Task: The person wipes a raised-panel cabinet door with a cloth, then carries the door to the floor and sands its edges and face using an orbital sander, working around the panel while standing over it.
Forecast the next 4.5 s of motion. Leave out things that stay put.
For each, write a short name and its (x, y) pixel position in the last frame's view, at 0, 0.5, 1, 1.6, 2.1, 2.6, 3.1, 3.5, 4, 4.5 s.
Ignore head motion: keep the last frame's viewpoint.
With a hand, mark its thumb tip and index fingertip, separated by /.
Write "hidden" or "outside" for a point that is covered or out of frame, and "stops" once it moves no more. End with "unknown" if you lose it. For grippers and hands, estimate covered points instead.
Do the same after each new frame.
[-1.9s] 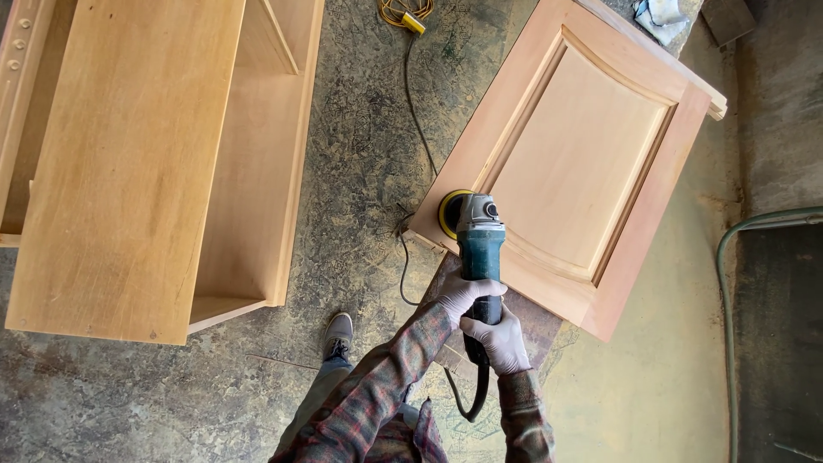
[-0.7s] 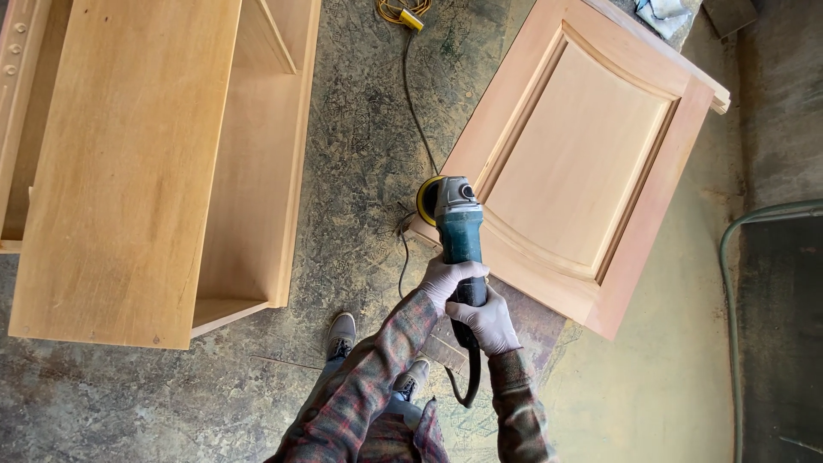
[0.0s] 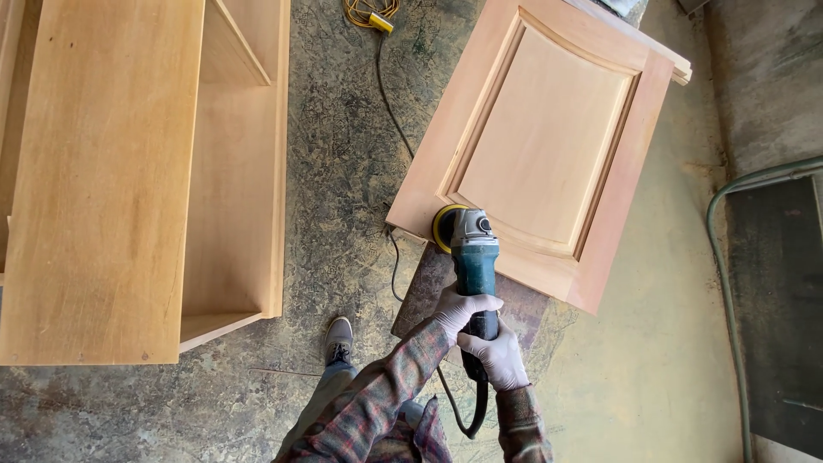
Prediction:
teal orbital sander with yellow pad: (475, 268) (475, 267) (446, 259) (519, 301) (592, 332) (594, 326) (561, 316) (551, 307) (574, 321) (598, 348)
left hand: (496, 300)/(489, 291) (496, 301)/(490, 292) (469, 294)/(463, 285) (535, 338)/(527, 327) (605, 370)/(593, 356) (607, 364)/(596, 352) (575, 353)/(566, 342) (569, 347)/(560, 338) (590, 361)/(579, 349) (613, 386)/(600, 373)
right hand: (461, 338)/(470, 326) (460, 337)/(469, 325) (434, 335)/(446, 319) (494, 368)/(501, 359) (557, 388)/(559, 383) (560, 383)/(562, 377) (534, 379)/(538, 371) (529, 375)/(533, 366) (547, 384)/(549, 377) (564, 407)/(564, 400)

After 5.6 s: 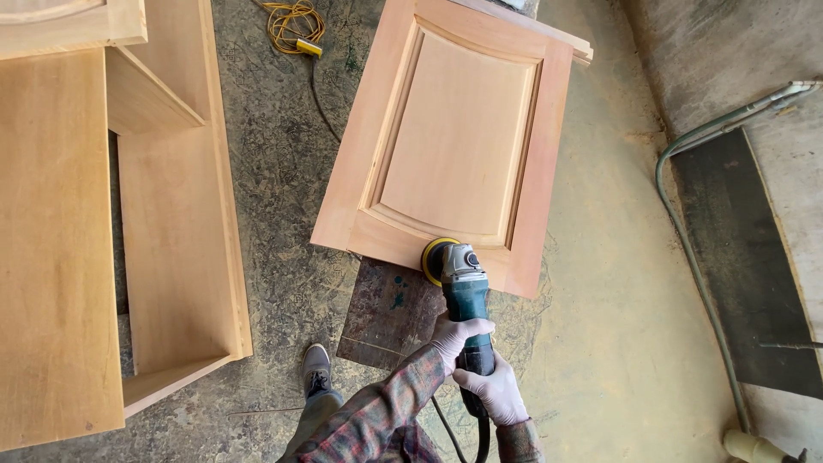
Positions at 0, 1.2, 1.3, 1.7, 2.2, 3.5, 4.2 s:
teal orbital sander with yellow pad: (465, 301) (503, 290) (499, 288) (463, 276) (414, 268) (491, 287) (409, 266)
left hand: (491, 325)/(485, 314) (525, 314)/(518, 305) (518, 311)/(512, 303) (485, 298)/(480, 292) (436, 288)/(434, 282) (509, 310)/(504, 303) (429, 284)/(428, 279)
right hand: (459, 373)/(467, 359) (486, 354)/(493, 345) (481, 354)/(488, 343) (453, 345)/(462, 335) (408, 339)/(420, 325) (471, 353)/(478, 346) (404, 335)/(415, 323)

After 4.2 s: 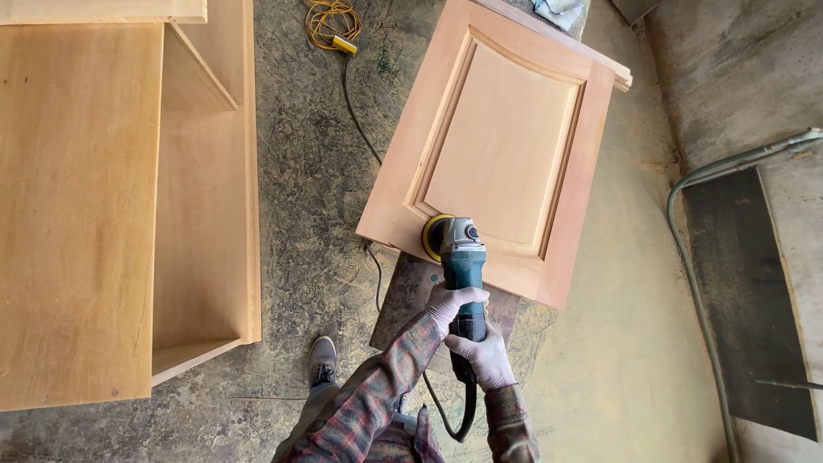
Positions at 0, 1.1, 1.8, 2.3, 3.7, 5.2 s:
teal orbital sander with yellow pad: (463, 273) (416, 237) (505, 288) (511, 285) (540, 301) (433, 257)
left hand: (483, 295)/(478, 289) (435, 258)/(435, 255) (523, 313)/(517, 306) (529, 310)/(523, 303) (557, 327)/(550, 321) (453, 278)/(450, 274)
right hand: (449, 340)/(458, 331) (403, 304)/(415, 294) (480, 350)/(487, 344) (486, 346)/(493, 339) (511, 359)/(516, 354) (418, 323)/(430, 311)

